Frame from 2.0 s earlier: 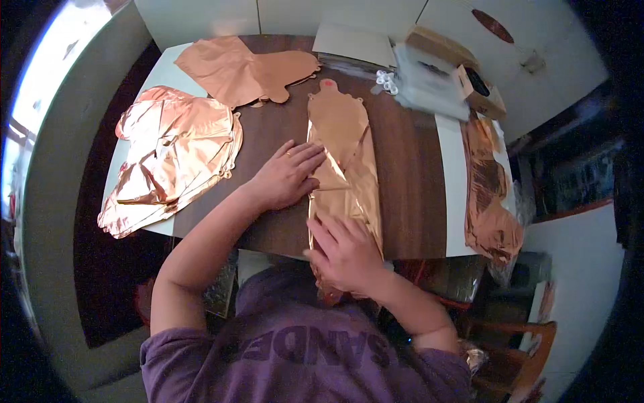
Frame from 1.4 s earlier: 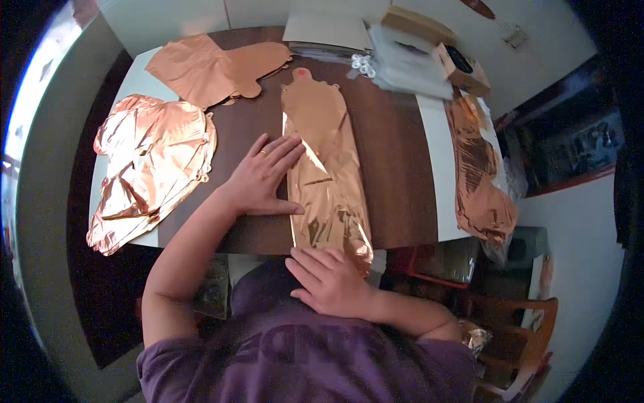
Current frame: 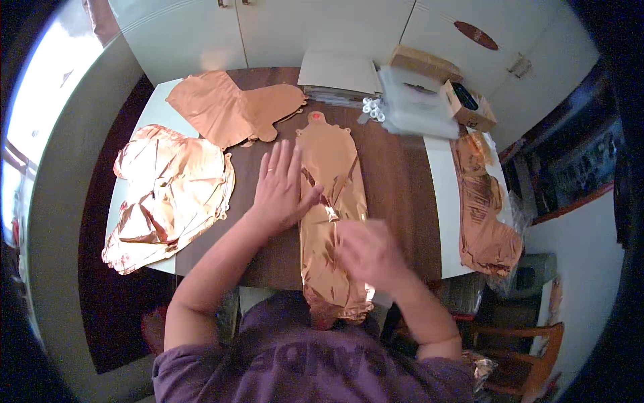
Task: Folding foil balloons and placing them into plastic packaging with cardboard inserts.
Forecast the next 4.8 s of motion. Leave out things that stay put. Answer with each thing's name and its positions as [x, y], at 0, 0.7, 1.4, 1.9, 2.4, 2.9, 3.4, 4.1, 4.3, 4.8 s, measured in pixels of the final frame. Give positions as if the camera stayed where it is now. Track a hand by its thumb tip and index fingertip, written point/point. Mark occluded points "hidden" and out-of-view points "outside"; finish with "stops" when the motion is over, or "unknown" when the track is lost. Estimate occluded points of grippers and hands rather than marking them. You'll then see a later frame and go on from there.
long rose-gold foil balloon bundle: [333, 214] [332, 212] [332, 269] stops
FALL printed cardboard insert: hidden hidden hidden hidden hidden [339, 73] [352, 183] [325, 202] [334, 201] [348, 194]
FALL printed cardboard insert: [339, 73] [339, 73] [339, 73] [339, 73] [336, 69] [390, 64] [408, 215] [386, 42] [338, 64] [339, 80]
left hand: [321, 189]/[301, 146] [334, 198]/[307, 156] unknown
right hand: [338, 250]/[338, 229] [347, 183]/[361, 155] [347, 122]/[351, 114] [341, 93]/[341, 83] [341, 91]/[341, 91] [367, 100]/[369, 97] [417, 197]/[412, 186] [391, 54]/[393, 50] [326, 76]/[334, 65] [395, 197]/[406, 159]

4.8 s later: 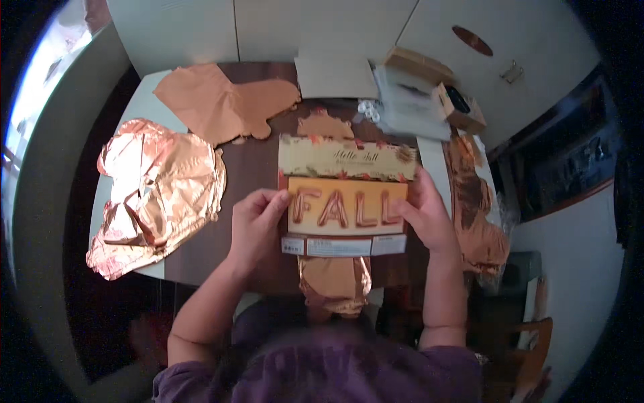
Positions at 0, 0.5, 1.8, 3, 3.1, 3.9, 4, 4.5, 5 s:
long rose-gold foil balloon bundle: [334, 274] [334, 274] [340, 306] [335, 251] [338, 249] [346, 238] [346, 238] [354, 188] [353, 188]
FALL printed cardboard insert: [346, 195] [340, 203] [340, 241] [345, 234] [347, 235] [364, 205] [370, 197] [346, 256] [350, 260]
left hand: [284, 193]/[290, 202] [298, 245]/[306, 221] [290, 282]/[304, 267] [310, 278]/[304, 250] [312, 277]/[317, 254] [326, 311]/[349, 272] [326, 311]/[349, 272] [320, 325]/[333, 309] [326, 280]/[342, 248]
right hand: [393, 199]/[403, 161] [369, 244]/[387, 199] [365, 294]/[363, 287] [369, 269]/[372, 243] [370, 274]/[359, 251] [402, 190]/[401, 184] [415, 176]/[413, 171] [382, 232]/[381, 220] [370, 187]/[375, 184]

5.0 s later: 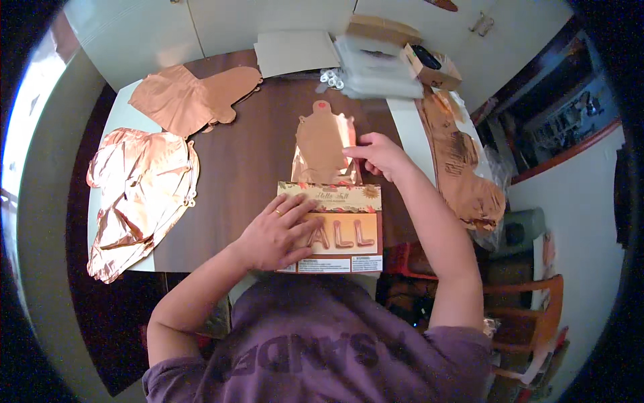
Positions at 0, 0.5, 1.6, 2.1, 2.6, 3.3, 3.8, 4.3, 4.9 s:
long rose-gold foil balloon bundle: [325, 156] [325, 223] [369, 236] [334, 209] [318, 212] [316, 214] [315, 218] [319, 227] [319, 242]
FALL printed cardboard insert: [330, 228] [327, 228] [360, 218] [338, 225] [325, 226] [316, 231] [315, 235] [316, 243] [323, 249]
left hand: [309, 252]/[320, 217] [301, 254]/[308, 225] [255, 245]/[250, 201] [313, 254]/[320, 222] [312, 256]/[308, 223] [310, 233]/[301, 188] [320, 244]/[303, 191] [317, 253]/[299, 199] [301, 212]/[292, 192]
right hand: [342, 153]/[350, 151] [361, 228]/[352, 222] [387, 249]/[390, 238] [344, 264]/[335, 262] [321, 238]/[339, 196] [302, 249]/[333, 202] [351, 235]/[355, 207] [357, 280]/[346, 278] [336, 272]/[336, 263]

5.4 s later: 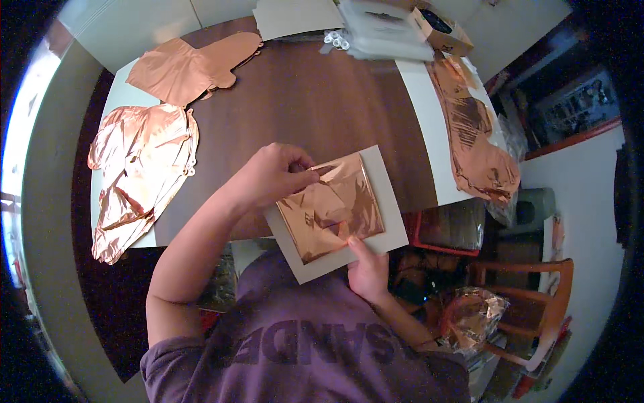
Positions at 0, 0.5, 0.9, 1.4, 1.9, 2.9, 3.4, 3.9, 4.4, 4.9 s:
long rose-gold foil balloon bundle: [330, 207] [333, 191] [331, 183] [320, 189] [325, 186] [350, 187] [346, 184] [342, 181] [336, 179] [322, 190]
FALL printed cardboard insert: [335, 215] [337, 203] [332, 196] [328, 201] [333, 197] [344, 200] [345, 202] [334, 198] [327, 196] [327, 199]
left hand: [314, 176]/[306, 173] [316, 164]/[305, 138] [338, 204]/[314, 153] [331, 202]/[311, 156] [328, 229]/[302, 173] [345, 205]/[336, 152] unknown
right hand: [350, 240]/[355, 226] [349, 220]/[354, 205] [362, 215]/[361, 204] [319, 183]/[323, 149] [339, 169]/[337, 137] [354, 250]/[345, 249] [351, 244]/[339, 243] [338, 240]/[326, 239] [348, 211]/[341, 197] [314, 191]/[318, 148]

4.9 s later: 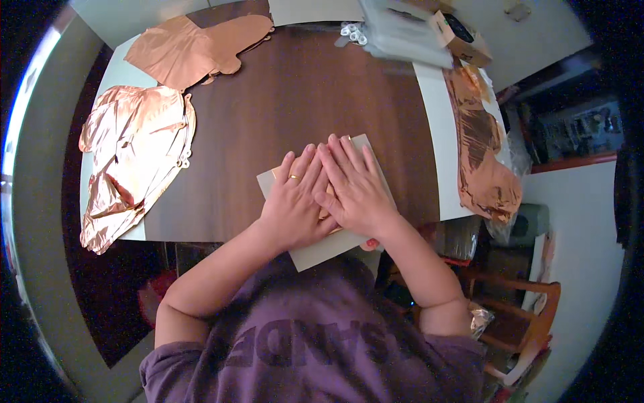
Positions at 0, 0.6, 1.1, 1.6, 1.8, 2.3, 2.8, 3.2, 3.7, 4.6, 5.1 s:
long rose-gold foil balloon bundle: [324, 193] [303, 181] [309, 193] [330, 186] [330, 190] [335, 197] [333, 195] [327, 185] [327, 181] [327, 178] [333, 175]
FALL printed cardboard insert: [328, 204] [325, 199] [328, 202] [332, 200] [328, 205] [384, 237] [344, 149] [323, 175] [323, 175] [324, 176] [326, 186]
left hand: [340, 213]/[329, 158] [319, 263]/[321, 201] [302, 267]/[305, 228] [335, 217]/[309, 156] [322, 241]/[315, 162] [305, 237]/[326, 166] [306, 235]/[323, 169] [300, 224]/[314, 158] [308, 226]/[313, 153] [293, 177]/[282, 120] [289, 154]/[293, 135]
right hand: [316, 195]/[324, 148] [317, 196]/[320, 149] [315, 195]/[322, 148] [368, 162]/[373, 133] [403, 208]/[407, 210] [429, 253]/[423, 245] [393, 189]/[399, 193] [380, 158]/[386, 149] [360, 143]/[360, 146] [354, 137]/[361, 148] [359, 125]/[361, 133]

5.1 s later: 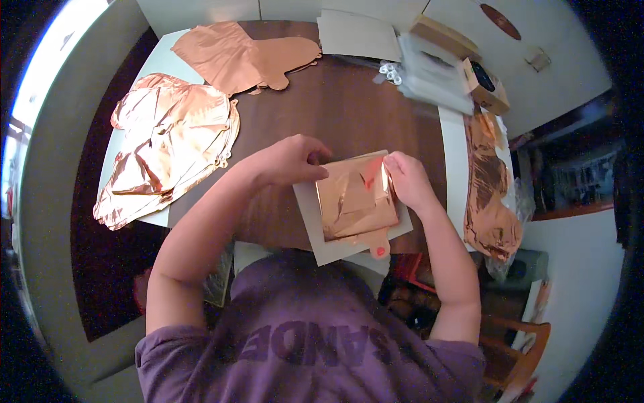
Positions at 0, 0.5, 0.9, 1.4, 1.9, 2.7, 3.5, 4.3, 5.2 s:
long rose-gold foil balloon bundle: [355, 198] [353, 205] [353, 203] [359, 204] [353, 206] [347, 207] [348, 209] [351, 209] [363, 213]
small white ribbon roll: hidden hidden hidden hidden hidden hidden hidden [404, 174] [369, 251]
left hand: [321, 174]/[325, 157] [319, 179]/[316, 156] [321, 186]/[314, 154] [362, 227]/[343, 175] [359, 231]/[341, 179] [355, 236]/[336, 182] [319, 254]/[335, 220] [319, 247]/[339, 223] [321, 221]/[340, 205]
right hand: [385, 157]/[385, 165] [377, 165]/[383, 173] [375, 164]/[383, 169] [375, 165]/[384, 170] [356, 190]/[364, 154] [356, 189]/[363, 152] [371, 169]/[378, 149] [401, 181]/[405, 177] [372, 258]/[377, 249]

